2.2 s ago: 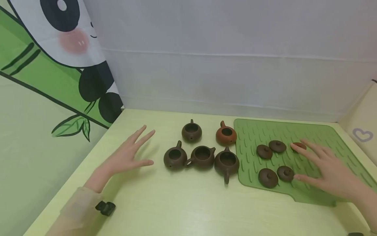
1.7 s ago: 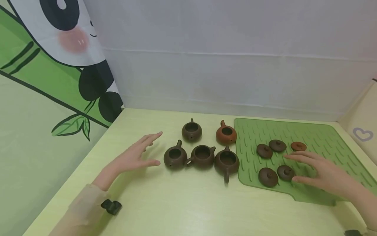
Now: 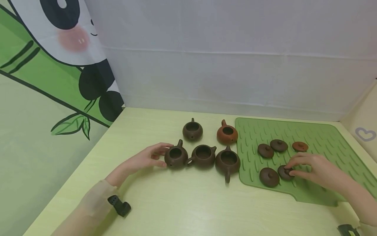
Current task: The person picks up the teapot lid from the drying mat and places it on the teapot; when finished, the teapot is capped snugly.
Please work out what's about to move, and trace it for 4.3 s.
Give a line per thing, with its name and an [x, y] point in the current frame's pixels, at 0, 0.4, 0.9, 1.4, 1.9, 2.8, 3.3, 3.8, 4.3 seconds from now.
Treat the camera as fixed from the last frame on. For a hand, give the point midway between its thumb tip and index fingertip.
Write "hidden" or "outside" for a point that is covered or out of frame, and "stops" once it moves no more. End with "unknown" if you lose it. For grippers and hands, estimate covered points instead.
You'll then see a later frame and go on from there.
dark brown teapot lid: [286, 172] [284, 170] [275, 154] [250, 141] [227, 136] [189, 138] [178, 141] [175, 146] [175, 150]
right hand: [282, 172] [280, 169] [270, 155] [247, 141] [222, 136] [185, 138] [174, 140] [170, 144] [170, 148]

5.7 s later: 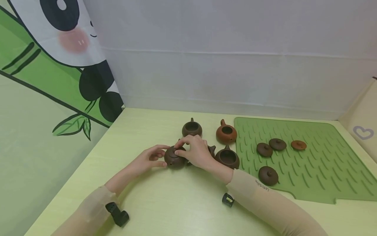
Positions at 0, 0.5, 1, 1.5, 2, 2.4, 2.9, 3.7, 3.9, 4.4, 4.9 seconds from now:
left hand: [164, 154] [164, 154] [164, 155] [165, 155] [163, 154] [162, 149] [172, 143] [190, 146] [192, 148] [192, 151] [192, 152]
right hand: [170, 150] [170, 150] [171, 150] [180, 150] [201, 146] [217, 151] [235, 155] [254, 159] [257, 160] [261, 171] [262, 174]

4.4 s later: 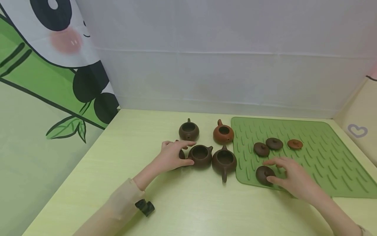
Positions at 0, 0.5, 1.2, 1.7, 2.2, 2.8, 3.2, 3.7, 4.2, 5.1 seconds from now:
large dark brown teapot lid: [266, 175] [265, 175] [261, 166] [250, 155] [234, 150] [216, 147] [206, 148] [203, 151] [201, 152] [200, 152]
right hand: [258, 171] [260, 174] [256, 164] [246, 154] [231, 148] [212, 144] [203, 146] [199, 147] [197, 148] [195, 149]

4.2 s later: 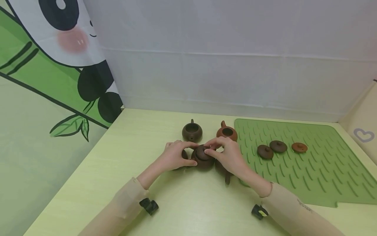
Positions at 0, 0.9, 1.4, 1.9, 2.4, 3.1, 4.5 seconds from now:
left hand: [192, 154] [192, 154] [193, 154] [193, 154] [205, 151] [218, 158] [217, 161]
right hand: [199, 149] [198, 150] [198, 150] [205, 148] [225, 142] [248, 140] [260, 152]

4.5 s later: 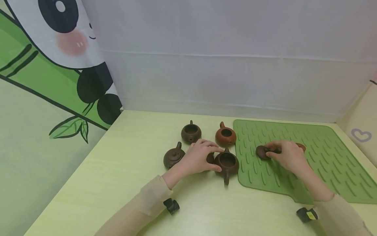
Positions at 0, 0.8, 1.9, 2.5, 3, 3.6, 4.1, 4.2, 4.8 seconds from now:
dark reddish-brown teapot lid: [264, 152] [264, 152] [248, 149] [236, 153] [230, 156] [228, 158] stops
right hand: [259, 150] [259, 150] [244, 147] [232, 150] [226, 154] [223, 156] stops

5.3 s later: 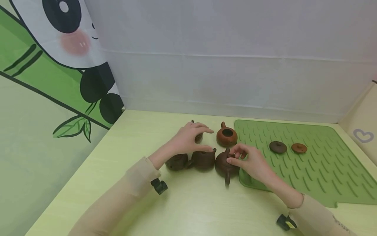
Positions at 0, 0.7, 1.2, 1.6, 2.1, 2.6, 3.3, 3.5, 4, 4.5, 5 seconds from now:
dark grey-brown teapot lid: [278, 147] [278, 147] [278, 147] [278, 147] [278, 147] [278, 147] [278, 147] [277, 147] [277, 147] [274, 142] [262, 131]
left hand: [207, 141] [188, 127] [183, 129] stops
right hand: [224, 158] [223, 158] [224, 158] [224, 158] [234, 154] [254, 145] [270, 141] [271, 142] [272, 144] [269, 138] [258, 128]

